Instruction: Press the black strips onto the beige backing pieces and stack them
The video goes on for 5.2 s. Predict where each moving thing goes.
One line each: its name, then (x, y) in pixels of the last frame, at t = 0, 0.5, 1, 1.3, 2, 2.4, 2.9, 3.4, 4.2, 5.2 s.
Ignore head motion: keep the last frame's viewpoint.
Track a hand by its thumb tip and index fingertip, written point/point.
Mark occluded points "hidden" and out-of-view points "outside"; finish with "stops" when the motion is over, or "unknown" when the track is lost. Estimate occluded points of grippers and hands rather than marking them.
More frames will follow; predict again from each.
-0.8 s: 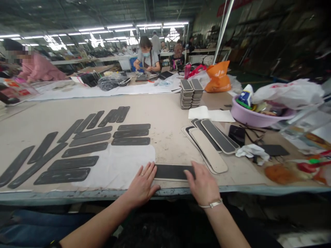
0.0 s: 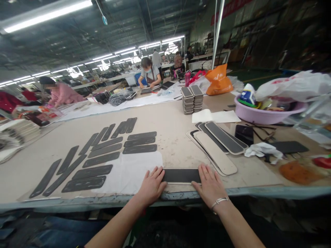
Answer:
black strip with beige backing: (181, 176) (180, 175) (182, 173) (180, 169) (184, 167) (182, 159) (209, 133) (228, 133) stops
beige backing piece: (215, 152) (215, 152) (215, 152) (215, 152) (215, 152) (215, 152) (218, 155) (211, 149) (184, 167) (174, 175)
left hand: (165, 182)/(165, 172) (164, 175)/(163, 172) (162, 172)/(164, 173) (161, 170)/(162, 168) (164, 162)/(166, 161) (184, 162)/(184, 159) (211, 129)/(210, 131) (210, 144)/(207, 144) (155, 171)/(157, 169) (156, 150)/(155, 152)
right hand: (192, 181)/(199, 167) (198, 180)/(203, 160) (207, 174)/(201, 170) (206, 173)/(203, 169) (215, 163)/(218, 171) (214, 163)/(214, 168) (228, 167)/(226, 163) (224, 171)/(230, 160) (199, 183)/(194, 172) (192, 174)/(189, 166)

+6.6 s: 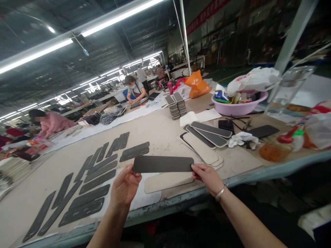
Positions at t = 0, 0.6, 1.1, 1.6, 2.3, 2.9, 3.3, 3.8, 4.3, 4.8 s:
black strip: (163, 164) (169, 180) (171, 181) stops
left hand: (133, 167)/(133, 165) (146, 184)/(146, 188) (146, 186)/(146, 189) (146, 185)/(145, 189) (145, 186)/(144, 187) (145, 186)/(145, 186) (145, 186)/(144, 186) (145, 186)/(144, 186) (186, 191)/(179, 174) (156, 198)/(153, 182)
right hand: (191, 166)/(190, 169) (190, 174)/(192, 172) (189, 175)/(193, 174) (190, 174)/(193, 173) (189, 175)/(193, 174) (189, 175)/(192, 174) (185, 173)/(187, 164) (181, 187)/(184, 170) (188, 187)/(185, 172) (182, 185)/(185, 171)

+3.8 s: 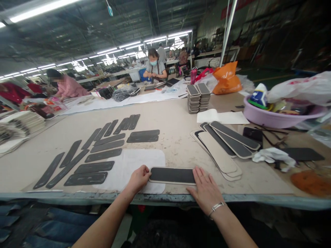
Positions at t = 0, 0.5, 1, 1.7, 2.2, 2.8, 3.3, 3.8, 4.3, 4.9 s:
black strip: (175, 176) (175, 175) (177, 176) (172, 177) (174, 172) (177, 169) (231, 137) (235, 136) stops
beige backing piece: (175, 178) (175, 178) (177, 178) (174, 180) (176, 175) (178, 171) (231, 138) (235, 137) stops
beige backing piece: (217, 152) (217, 152) (217, 152) (217, 152) (217, 152) (217, 152) (217, 152) (218, 151) (169, 163) (169, 163)
left hand: (149, 173)/(148, 173) (196, 194)/(190, 173) (159, 189)/(158, 172) (156, 178)/(156, 173) (157, 167)/(160, 167) (161, 165)/(164, 165) (175, 169)/(173, 168) (171, 176)/(171, 177) (149, 151)/(150, 152) (159, 140)/(156, 138)
right hand: (187, 186)/(193, 170) (194, 187)/(193, 171) (189, 184)/(194, 170) (196, 178)/(201, 163) (207, 170)/(205, 177) (209, 172)/(212, 179) (242, 155)/(240, 154) (222, 167)/(231, 158) (200, 176)/(198, 167) (187, 182)/(186, 173)

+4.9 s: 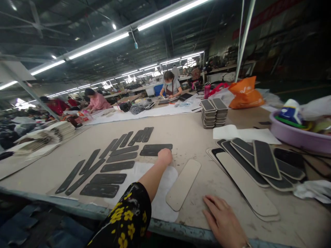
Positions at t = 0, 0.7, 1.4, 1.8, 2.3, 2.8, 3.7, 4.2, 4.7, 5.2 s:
black strip: (154, 153) (151, 157) (115, 185) (137, 191) (164, 199) (178, 191) (179, 191) stops
beige backing piece: (184, 184) (184, 184) (158, 195) (163, 195) (163, 195) (163, 195) (171, 194) (175, 195) (172, 192) (172, 190)
left hand: (172, 155)/(169, 153) (145, 162)/(146, 162) (106, 193)/(107, 192) (102, 203)/(105, 201) (135, 203)/(135, 206) (155, 192)/(155, 196) (156, 192)/(155, 196) (156, 191)/(154, 196) (153, 190)/(154, 185) (155, 191)/(158, 187)
right hand: (206, 212)/(204, 199) (201, 206)/(194, 190) (167, 204)/(169, 195) (171, 192)/(172, 191) (195, 201)/(197, 203) (206, 188)/(209, 196) (208, 188)/(211, 196) (208, 189)/(211, 194) (208, 189)/(212, 197) (209, 188)/(213, 195)

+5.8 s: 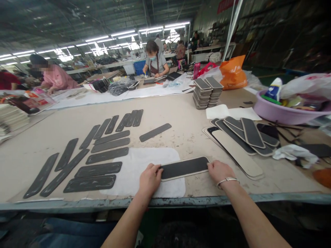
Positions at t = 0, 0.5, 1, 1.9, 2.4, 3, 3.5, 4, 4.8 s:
black strip: (184, 168) (187, 176) (187, 176) (183, 176) (185, 177) (188, 175) (186, 176) (238, 131) (248, 134)
beige backing piece: (184, 171) (186, 179) (185, 180) (184, 180) (185, 180) (188, 178) (187, 178) (239, 133) (247, 136)
left hand: (160, 170)/(161, 167) (161, 174)/(161, 171) (161, 174)/(161, 171) (160, 173)/(161, 170) (201, 194)/(195, 175) (171, 190)/(169, 172) (169, 189)/(169, 172) (168, 187)/(167, 170) (168, 190)/(167, 174)
right hand: (208, 163)/(211, 169) (215, 176)/(218, 183) (214, 176)/(217, 183) (192, 187)/(196, 170) (201, 188)/(204, 172) (206, 179)/(211, 167) (211, 174)/(217, 161) (277, 143)/(285, 143) (242, 171)/(238, 163)

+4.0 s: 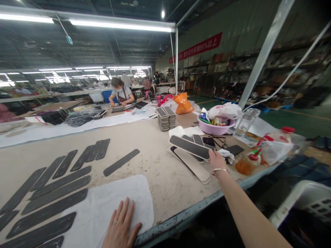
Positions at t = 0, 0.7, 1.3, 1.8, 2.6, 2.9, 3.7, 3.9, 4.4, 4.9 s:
black strip: (122, 162) (122, 162) (122, 162) (121, 159) (154, 211) (156, 208) (159, 200) stops
beige backing piece: (192, 165) (188, 165) (158, 202) (157, 201) (152, 208) stops
left hand: (137, 225)/(134, 203) (135, 227)/(134, 208) (107, 180)/(105, 179) (109, 175)/(108, 176) (115, 226)/(113, 233) (122, 207)/(122, 211) (133, 196)/(130, 200) (132, 198)/(130, 201) (132, 200)/(130, 202) (128, 207)/(126, 203)
right hand: (209, 153)/(215, 151) (197, 180)/(195, 174) (179, 209)/(171, 198) (178, 207)/(171, 197) (183, 187)/(179, 184) (185, 201)/(184, 202) (181, 196)/(183, 198) stops

